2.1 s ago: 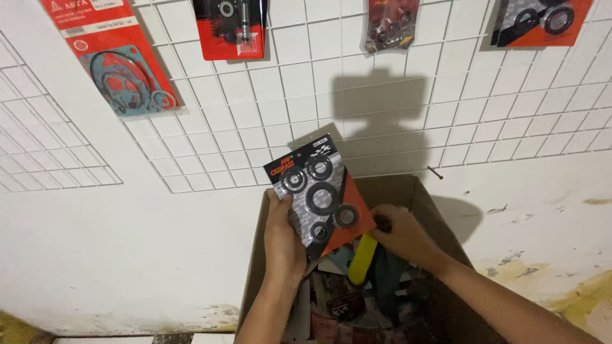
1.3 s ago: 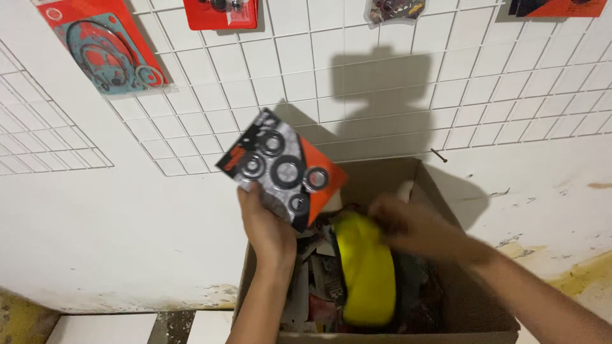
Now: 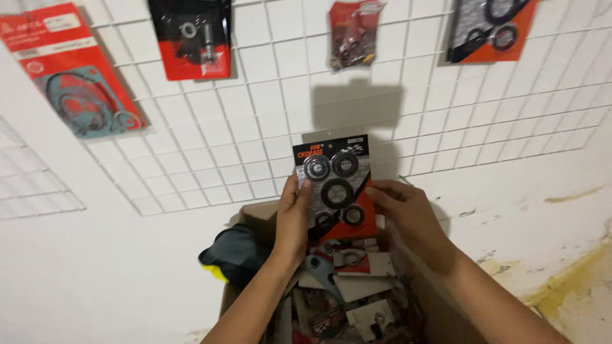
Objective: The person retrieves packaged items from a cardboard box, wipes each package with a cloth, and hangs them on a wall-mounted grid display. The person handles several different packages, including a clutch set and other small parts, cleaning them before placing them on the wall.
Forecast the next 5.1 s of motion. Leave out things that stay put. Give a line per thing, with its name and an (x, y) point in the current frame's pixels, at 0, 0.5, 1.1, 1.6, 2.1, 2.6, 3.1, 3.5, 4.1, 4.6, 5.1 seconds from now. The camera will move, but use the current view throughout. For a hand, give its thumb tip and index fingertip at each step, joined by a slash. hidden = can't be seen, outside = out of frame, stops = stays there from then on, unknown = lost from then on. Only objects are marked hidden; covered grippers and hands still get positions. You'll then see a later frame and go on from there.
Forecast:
black and orange oil seal pack: (336, 191) (422, 149) outside outside outside outside outside outside outside outside outside
left hand: (307, 180)/(317, 171) (385, 155)/(380, 150) outside outside outside outside outside outside outside outside (488, 9)/(485, 7)
right hand: (358, 187)/(358, 186) (460, 159)/(458, 152) outside outside outside outside outside outside outside outside outside

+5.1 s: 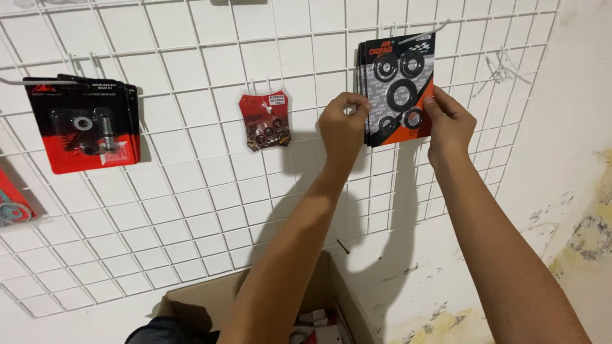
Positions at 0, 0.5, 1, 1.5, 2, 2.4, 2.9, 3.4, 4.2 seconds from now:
black and orange oil seal pack: (401, 93) (323, 164) stops
grey and yellow cloth: (164, 333) (164, 333) (184, 334) outside outside (301, 338) (280, 328) (267, 296) (276, 312)
left hand: (367, 106)/(364, 106) (333, 191)/(331, 177) (199, 342)/(203, 322) (235, 307)/(234, 296) (299, 331)/(285, 340) (257, 337)/(247, 327) outside outside outside
right hand: (426, 97)/(433, 89) (375, 161)/(384, 146) outside/(236, 317) (265, 302)/(266, 287) (313, 296)/(317, 301) (309, 286)/(310, 286) (307, 296)/(292, 283) (295, 277)/(288, 269) (304, 277)/(294, 262)

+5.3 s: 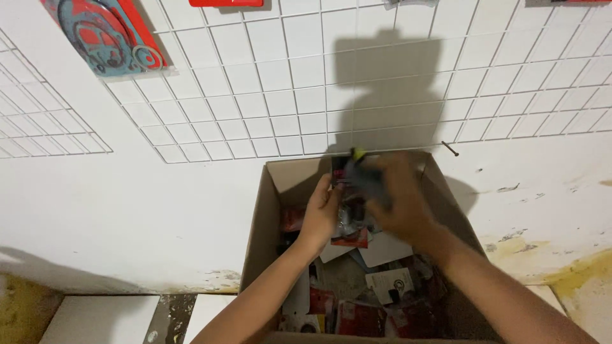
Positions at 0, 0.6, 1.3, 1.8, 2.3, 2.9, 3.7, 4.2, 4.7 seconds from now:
grey and yellow cloth: (367, 182) (354, 197) (388, 201) (395, 196) (381, 224) (361, 183) (345, 215) (394, 248) (387, 195)
clear parts bag with black header card: (347, 201) (354, 214) (355, 203) (360, 207) (355, 219) (343, 202) (342, 190) (335, 186) (336, 196)
left hand: (341, 187)/(332, 174) (345, 199)/(347, 176) (345, 189)/(350, 174) (347, 189)/(347, 173) (341, 194)/(352, 223) (333, 182)/(325, 177) (323, 177)/(338, 170) (313, 172)/(317, 170) (322, 168)/(313, 172)
right hand: (364, 195)/(370, 161) (365, 205)/(349, 184) (373, 170)/(379, 158) (415, 144)/(401, 149) (367, 181)/(375, 160) (366, 184)/(359, 155) (347, 228)/(331, 204) (359, 223)/(353, 210) (402, 152)/(401, 149)

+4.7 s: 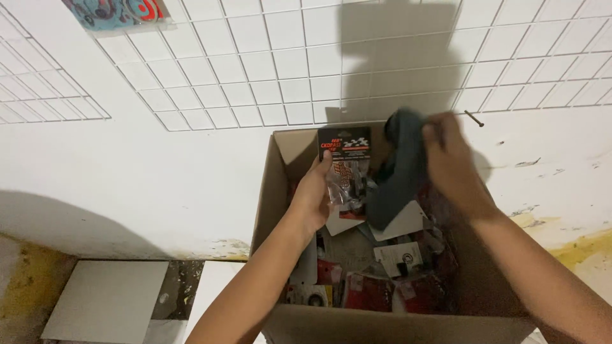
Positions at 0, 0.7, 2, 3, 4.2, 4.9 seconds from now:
grey and yellow cloth: (402, 172) (405, 177) (382, 198) (400, 191) (388, 214) (401, 197)
clear parts bag with black header card: (346, 172) (355, 177) (358, 186) (381, 153) (363, 196) (364, 193)
left hand: (332, 143)/(322, 147) (330, 158)/(327, 160) (339, 174)/(338, 170) (340, 166)/(349, 172) (357, 184)/(363, 183) (352, 179)/(351, 185)
right hand: (421, 125)/(419, 122) (441, 146)/(426, 127) (374, 200)/(369, 176) (414, 147)/(420, 145) (379, 191)/(372, 173) (426, 142)/(427, 128)

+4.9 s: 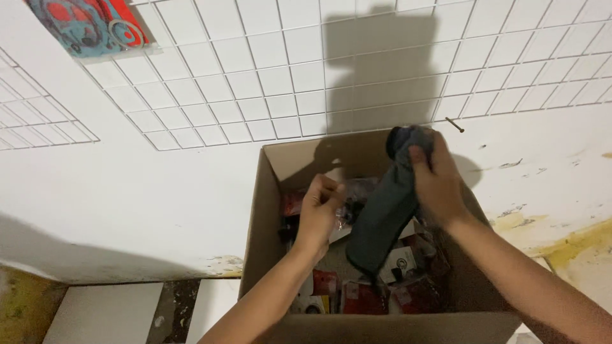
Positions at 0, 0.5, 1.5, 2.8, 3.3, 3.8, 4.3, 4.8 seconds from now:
grey and yellow cloth: (389, 203) (354, 230) (379, 203) (404, 220) (364, 190) (412, 209) (385, 228) (345, 194)
clear parts bag with black header card: (354, 201) (333, 207) (349, 191) (363, 209) (344, 204) (352, 203) (343, 210) (345, 224)
left hand: (342, 188)/(341, 194) (325, 186)/(332, 189) (362, 198)/(351, 188) (376, 223)/(366, 191) (358, 206)/(350, 190) (356, 210)/(353, 198) (357, 211)/(348, 201) (350, 218)/(354, 202)
right hand: (410, 149)/(411, 135) (358, 211)/(340, 188) (361, 191)/(381, 145) (392, 172)/(399, 148) (383, 182)/(399, 149) (364, 209)/(371, 175) (371, 191)/(364, 173) (353, 207)/(332, 191)

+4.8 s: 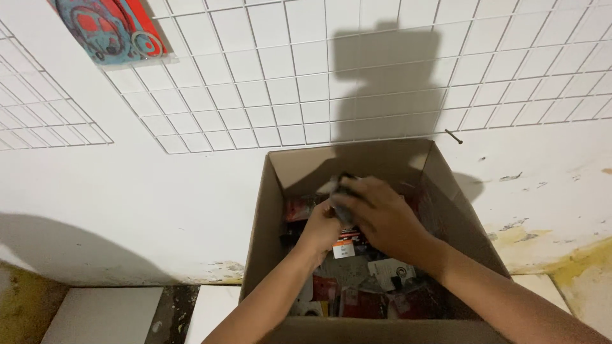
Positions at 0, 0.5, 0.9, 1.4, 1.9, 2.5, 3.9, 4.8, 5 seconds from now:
grey and yellow cloth: (346, 199) (402, 220) (383, 224) (414, 250) (352, 192) (398, 221) (374, 242) (363, 214) (377, 235)
clear parts bag with black header card: (345, 229) (362, 224) (344, 214) (369, 191) (345, 180) (345, 189) (341, 185) (340, 190) (336, 190)
left hand: (351, 223)/(355, 208) (367, 227)/(364, 209) (343, 206)/(340, 210) (362, 195)/(367, 192) (334, 177)/(346, 179) (326, 179)/(336, 178) (321, 177)/(342, 177) (313, 178)/(333, 180) (305, 175)/(333, 177)
right hand: (354, 212)/(334, 195) (383, 185)/(381, 165) (382, 225)/(352, 189) (376, 195)/(373, 182) (353, 208)/(337, 180) (393, 184)/(378, 165) (353, 220)/(340, 194) (371, 199)/(350, 192) (365, 217)/(354, 208)

